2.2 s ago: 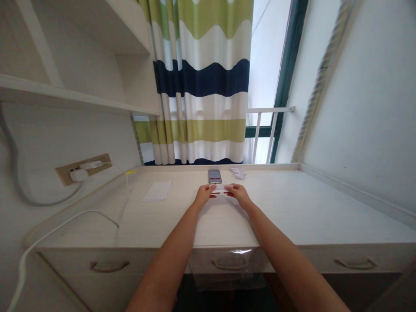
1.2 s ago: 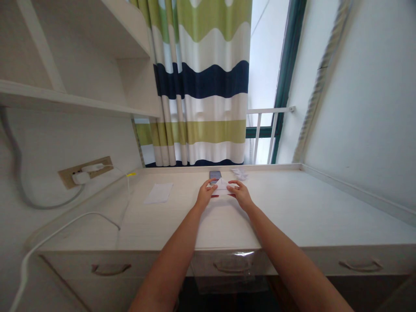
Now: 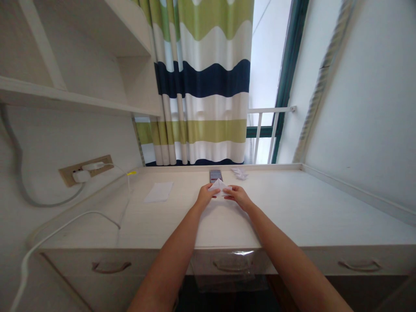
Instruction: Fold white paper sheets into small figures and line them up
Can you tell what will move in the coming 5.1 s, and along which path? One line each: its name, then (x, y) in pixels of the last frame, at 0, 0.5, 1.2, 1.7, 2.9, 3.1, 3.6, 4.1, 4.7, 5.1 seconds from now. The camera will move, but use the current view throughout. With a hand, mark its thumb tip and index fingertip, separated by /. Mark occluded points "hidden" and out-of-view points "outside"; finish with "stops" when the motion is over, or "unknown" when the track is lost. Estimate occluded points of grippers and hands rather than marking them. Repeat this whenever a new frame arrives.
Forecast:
folded white paper: (219, 187) (220, 188) (222, 189) (221, 186) (221, 191) (222, 193) (222, 196) (223, 196) (222, 191) (221, 189)
left hand: (221, 190)/(219, 186) (217, 186)/(218, 184) (216, 187)/(218, 187) (218, 189)/(217, 185) (217, 188)/(216, 188) (221, 190)/(220, 189) (222, 192)/(222, 192) (222, 191)/(222, 193) (217, 185)/(219, 188) (214, 183)/(216, 185)

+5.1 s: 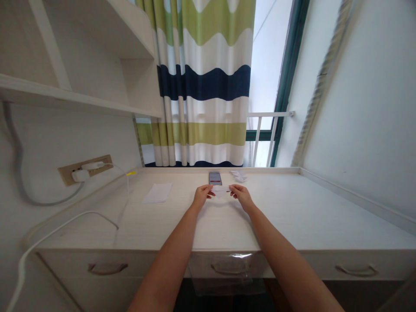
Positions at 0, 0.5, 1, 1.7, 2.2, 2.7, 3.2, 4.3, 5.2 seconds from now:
left hand: (213, 185)/(215, 187) (222, 197)/(220, 197) (223, 195)/(221, 192) (224, 197)/(219, 194) (224, 196)/(220, 194) (224, 196)/(220, 193) (218, 194)/(216, 189) (220, 193)/(216, 188) (225, 197)/(222, 196)
right hand: (229, 187)/(228, 189) (228, 187)/(226, 187) (220, 193)/(222, 191) (220, 192)/(221, 191) (221, 192)/(222, 191) (222, 192)/(222, 190) (222, 193)/(223, 190) (223, 193)/(222, 187) (223, 190)/(224, 192)

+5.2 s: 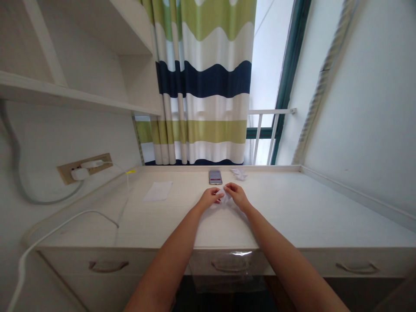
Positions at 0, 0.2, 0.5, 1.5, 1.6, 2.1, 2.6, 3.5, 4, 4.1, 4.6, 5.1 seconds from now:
left hand: (225, 195)/(223, 195) (222, 193)/(221, 192) (220, 193)/(219, 185) (220, 196)/(220, 192) (221, 195)/(220, 192) (220, 194)/(218, 184) (217, 188)/(219, 189) (218, 194)/(221, 190) (221, 193)/(220, 191) (221, 193)/(219, 190) (223, 194)/(222, 193) (220, 190)/(219, 184)

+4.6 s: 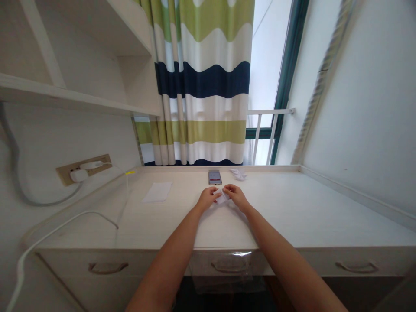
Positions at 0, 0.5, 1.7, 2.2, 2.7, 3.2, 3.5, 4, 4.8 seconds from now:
left hand: (223, 194)/(221, 194) (219, 190)/(219, 184) (219, 189)/(220, 187) (220, 192)/(222, 189) (219, 192)/(221, 188) (218, 191)/(220, 188) (219, 192)/(221, 190) (221, 190)/(218, 189) (220, 189)/(220, 185)

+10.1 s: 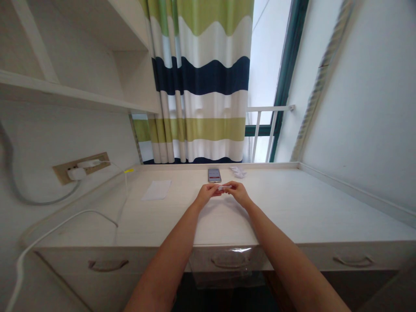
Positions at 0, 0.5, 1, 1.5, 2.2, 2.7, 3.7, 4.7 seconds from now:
left hand: (220, 185)/(223, 188) (220, 185)/(223, 186) (223, 192)/(221, 187) (220, 190)/(219, 184) (220, 191)/(217, 183) (224, 193)/(222, 190) (226, 197)/(220, 197) (222, 191)/(222, 195)

